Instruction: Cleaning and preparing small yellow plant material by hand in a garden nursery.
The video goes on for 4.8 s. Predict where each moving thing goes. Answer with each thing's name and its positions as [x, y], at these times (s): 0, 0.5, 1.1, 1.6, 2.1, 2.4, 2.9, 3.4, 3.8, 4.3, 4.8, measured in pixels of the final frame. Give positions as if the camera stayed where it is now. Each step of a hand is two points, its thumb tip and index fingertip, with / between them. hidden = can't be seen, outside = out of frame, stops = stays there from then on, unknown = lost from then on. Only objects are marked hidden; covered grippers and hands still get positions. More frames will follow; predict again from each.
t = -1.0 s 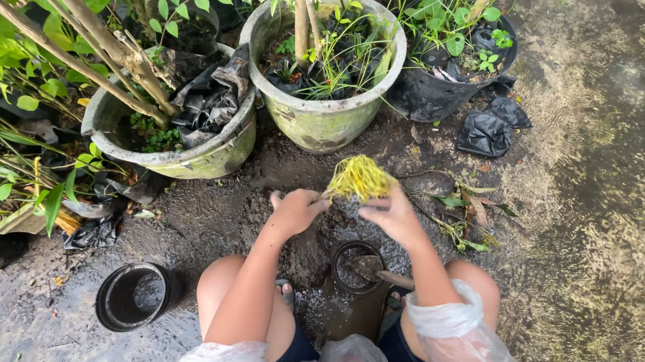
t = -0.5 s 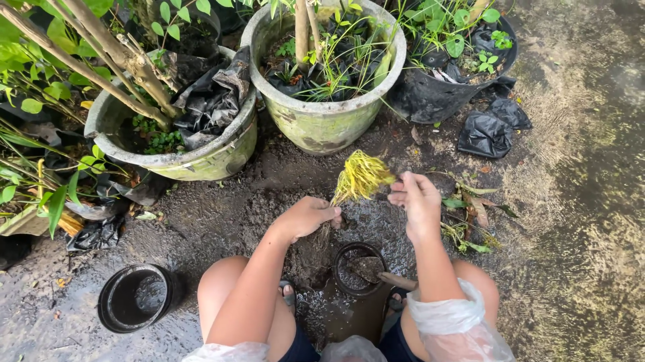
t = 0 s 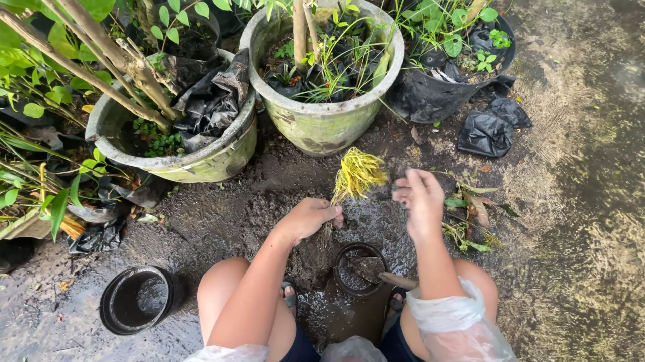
small yellow plant bunch with roots: [357, 176] [380, 191] [362, 199] [369, 220] [366, 206] [349, 192] [346, 178] [390, 191] [393, 187] [429, 199] [441, 218]
left hand: [344, 208]/[343, 218] [352, 221]/[352, 230] [318, 197]/[322, 193] [329, 203]/[333, 199] [318, 192]/[325, 189] [301, 182]/[309, 178] [308, 188]/[305, 185] [367, 222]/[364, 231] [382, 221]/[378, 232] [417, 234]/[406, 245] [424, 248]/[410, 252]
right hand: [403, 175]/[399, 174] [376, 176]/[364, 177] [349, 216]/[372, 174] [372, 197]/[383, 173] [366, 214]/[367, 203] [399, 197]/[400, 184] [406, 187]/[409, 176] [415, 183]/[421, 173] [409, 204]/[407, 195] [450, 219]/[444, 205] [453, 232]/[461, 213]

